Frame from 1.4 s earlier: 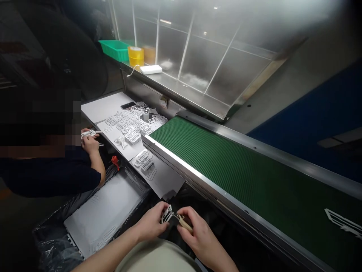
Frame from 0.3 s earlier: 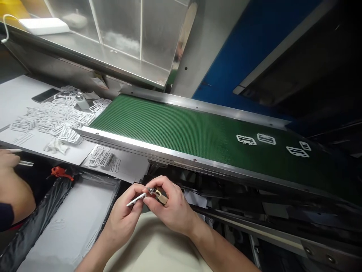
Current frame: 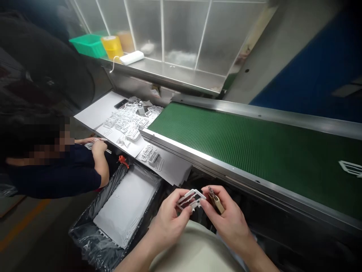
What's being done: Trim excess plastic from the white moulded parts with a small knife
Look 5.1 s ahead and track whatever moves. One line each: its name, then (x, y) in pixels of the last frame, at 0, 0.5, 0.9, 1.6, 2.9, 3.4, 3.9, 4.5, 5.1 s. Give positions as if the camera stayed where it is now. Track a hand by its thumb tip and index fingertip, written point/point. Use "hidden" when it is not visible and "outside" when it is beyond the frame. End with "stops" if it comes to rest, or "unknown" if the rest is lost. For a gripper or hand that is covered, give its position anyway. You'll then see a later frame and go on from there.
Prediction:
white moulded plastic frame: (191, 199) (186, 195) (183, 192) (185, 198) (180, 194) (181, 197) (183, 200) (189, 198) (187, 197)
small beige-handled cutter: (215, 200) (205, 186) (200, 193) (199, 193) (199, 203) hidden hidden (208, 210) (205, 205)
left hand: (188, 205)/(190, 196) (187, 214)/(184, 189) (187, 202)/(182, 183) (195, 204)/(189, 192) (179, 199)/(180, 181) unknown
right hand: (197, 197)/(198, 191) (193, 187)/(189, 184) (189, 195)/(184, 192) (193, 194)/(187, 195) (184, 206)/(184, 197) unknown

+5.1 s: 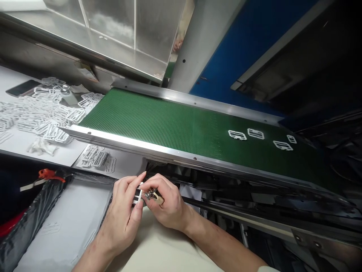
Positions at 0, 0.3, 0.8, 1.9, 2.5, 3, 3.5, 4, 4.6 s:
white moulded plastic frame: (138, 195) (137, 193) (135, 192) (133, 197) (137, 197) (137, 196) (134, 201) (135, 205) (133, 206)
small beige-handled cutter: (155, 196) (161, 191) (154, 195) (154, 199) (158, 198) (156, 198) (160, 199) (157, 203) (156, 206)
left hand: (140, 197)/(145, 174) (138, 197)/(143, 174) (136, 198)/(140, 175) (134, 203)/(137, 180) (139, 202)/(142, 178) (139, 201)/(140, 179) (125, 201)/(140, 197) (131, 202)/(141, 202) (130, 205)/(139, 205)
right hand: (144, 198)/(140, 191) (147, 197)/(145, 183) (150, 200)/(147, 182) (148, 200)/(147, 188) (154, 198)/(151, 182) (151, 199)/(152, 187) (152, 207)/(151, 186) (151, 210)/(150, 194) (150, 211)/(150, 197)

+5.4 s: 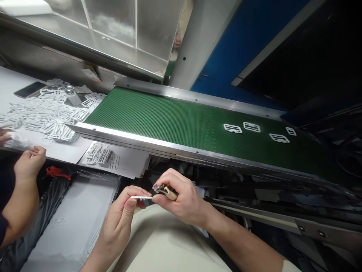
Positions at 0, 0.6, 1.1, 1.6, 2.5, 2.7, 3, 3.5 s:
white moulded plastic frame: (141, 198) (141, 192) (146, 193) (145, 183) (135, 179) (125, 177) (96, 170) (94, 151)
small beige-handled cutter: (165, 191) (171, 179) (164, 171) (169, 164) (157, 165) (157, 165) (160, 165) (166, 168)
left hand: (132, 195)/(144, 198) (133, 186)/(144, 190) (147, 187)/(150, 182) (140, 197)/(135, 194) (127, 190)/(124, 193) (118, 187)/(114, 189) (92, 178)/(92, 181) (98, 161)/(96, 162)
right hand: (151, 199)/(153, 190) (161, 177)/(157, 177) (152, 178)/(151, 172) (158, 170)/(157, 168) (147, 170)/(147, 168) (147, 169)/(147, 167) (150, 168)/(151, 168) (156, 169)/(157, 169)

